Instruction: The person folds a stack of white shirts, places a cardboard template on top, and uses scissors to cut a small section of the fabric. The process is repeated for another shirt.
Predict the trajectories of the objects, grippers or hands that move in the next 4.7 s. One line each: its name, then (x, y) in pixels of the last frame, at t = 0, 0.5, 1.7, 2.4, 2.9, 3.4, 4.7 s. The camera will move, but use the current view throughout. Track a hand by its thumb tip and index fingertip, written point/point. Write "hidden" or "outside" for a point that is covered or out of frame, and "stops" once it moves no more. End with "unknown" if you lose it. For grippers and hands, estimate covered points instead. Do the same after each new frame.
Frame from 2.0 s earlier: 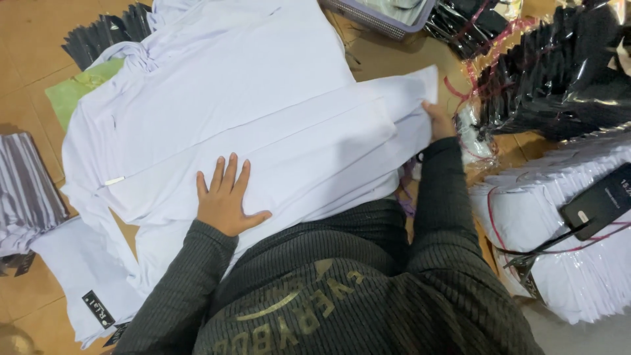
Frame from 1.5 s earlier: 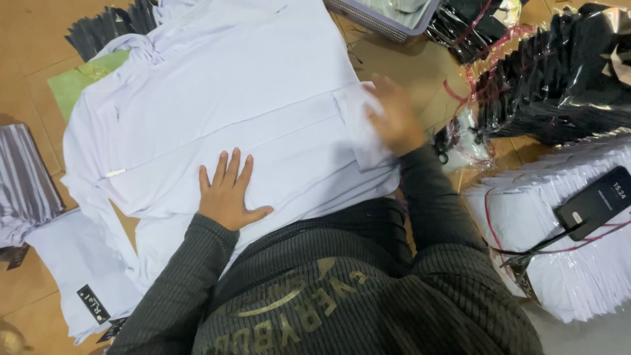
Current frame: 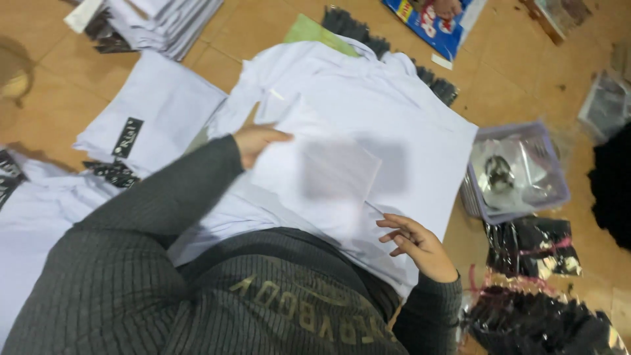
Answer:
white long-sleeved shirt: (315, 163) (294, 155) (301, 168) (320, 150) (328, 156) (256, 110) (157, 105)
white long-sleeved shirt: (404, 168) (404, 168) (404, 168) (404, 168) (404, 168) (404, 168) (344, 167)
left hand: (298, 140)/(301, 129) (249, 122)/(240, 102) (274, 168)/(278, 131) (240, 91)/(266, 98) (254, 111)/(270, 99) (177, 100)/(189, 105) (275, 93)/(264, 97)
right hand: (395, 237)/(384, 214) (336, 191)/(338, 174) (337, 186)/(337, 173) (369, 184)/(378, 155) (359, 185)/(370, 161) (333, 149)/(317, 135) (414, 191)/(422, 180)

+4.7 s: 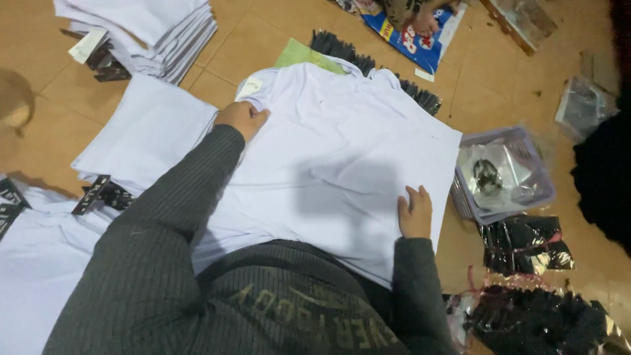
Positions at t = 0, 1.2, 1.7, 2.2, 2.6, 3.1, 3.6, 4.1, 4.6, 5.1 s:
white long-sleeved shirt: (335, 177) (346, 167) (349, 167) (350, 154) (349, 143) (348, 159) (331, 159) (307, 166) (321, 167) (325, 170)
brown cardboard template: hidden hidden hidden (461, 234) (461, 234) (449, 239) (469, 230) (414, 101) (285, 125) (282, 128)
left hand: (265, 111)/(255, 115) (307, 75)/(308, 77) (335, 101)/(336, 84) (341, 84)/(340, 66) (295, 127)/(286, 102) (222, 140)/(213, 141) (218, 166)/(203, 167) (205, 170)/(200, 173) (209, 183)/(204, 196) (218, 203)/(220, 202)
right hand: (403, 196)/(410, 186) (399, 196)/(407, 185) (418, 150)/(427, 137) (422, 135)/(439, 125) (410, 205)/(432, 195) (416, 247)/(425, 241) (470, 253)/(477, 246) (390, 171)/(384, 157) (308, 177)/(296, 166) (299, 180)/(291, 166)

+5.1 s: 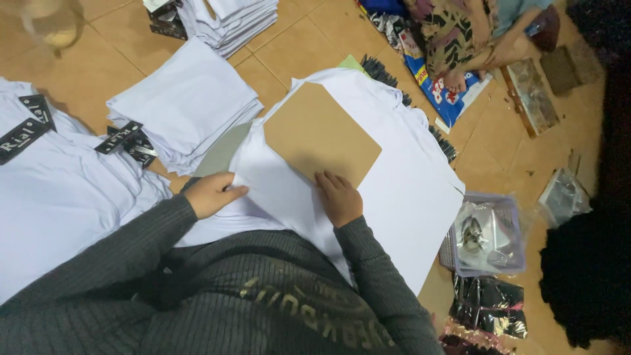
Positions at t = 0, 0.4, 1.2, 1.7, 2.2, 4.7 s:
white long-sleeved shirt: (350, 187) (354, 192) (350, 190) (342, 187) (348, 184) (410, 203)
brown cardboard template: (321, 136) (328, 141) (314, 178) (339, 142) (317, 132) (310, 131)
left hand: (244, 188)/(243, 187) (242, 220)/(233, 207) (222, 223)/(223, 221) (211, 236)/(207, 238) (192, 232)/(194, 237) (368, 86)/(372, 83)
right hand: (321, 189)/(318, 173) (309, 239)/(303, 212) (303, 237)/(305, 190) (320, 180)/(317, 161) (299, 168)/(302, 143) (468, 292)/(465, 290)

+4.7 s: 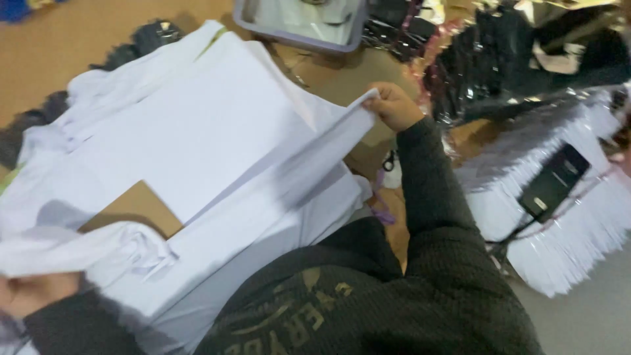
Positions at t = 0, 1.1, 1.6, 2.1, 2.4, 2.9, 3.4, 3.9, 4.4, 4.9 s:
white long-sleeved shirt: (212, 187) (188, 209) (196, 212) (190, 211) (192, 216) (192, 211) (192, 238) (178, 243) (163, 268) (159, 271)
left hand: (0, 263)/(7, 224) (76, 328)/(75, 329) (81, 331)/(84, 335) (154, 325)/(127, 297) (159, 325)/(127, 293) (158, 327)/(137, 294) (163, 320)/(133, 306) (99, 293)/(81, 280) (114, 288)/(76, 285) (96, 296)/(95, 294)
right hand: (359, 105)/(357, 104) (336, 112)/(329, 112) (328, 104)/(340, 97) (338, 164)/(320, 134) (324, 149)/(313, 132) (353, 124)/(333, 119) (333, 139)/(317, 120) (170, 296)/(156, 288) outside outside

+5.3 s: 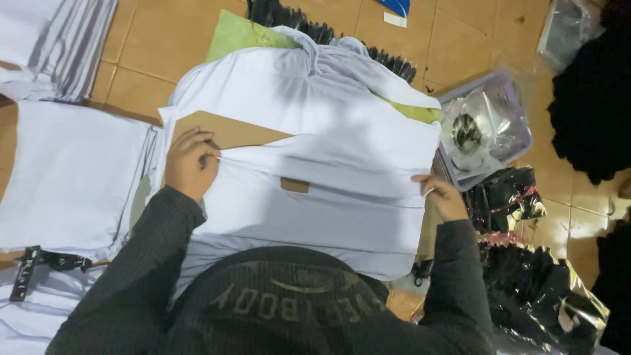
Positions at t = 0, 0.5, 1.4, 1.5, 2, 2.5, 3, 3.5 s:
white long-sleeved shirt: (301, 177) (307, 180) (308, 179) (307, 179) (309, 179) (306, 181) (307, 182) (306, 191)
left hand: (210, 154)/(216, 155) (224, 169)/(220, 150) (220, 163)/(217, 158) (219, 163)/(217, 158) (216, 163)/(215, 159) (215, 161)/(216, 158) (225, 174)/(220, 157) (214, 166)/(218, 158)
right hand: (428, 192)/(423, 191) (409, 194)/(415, 198) (425, 179)/(421, 182) (431, 184)/(427, 186) (428, 182)/(437, 167) (433, 175)/(435, 170) (417, 183)/(418, 175) (487, 90)/(501, 70)

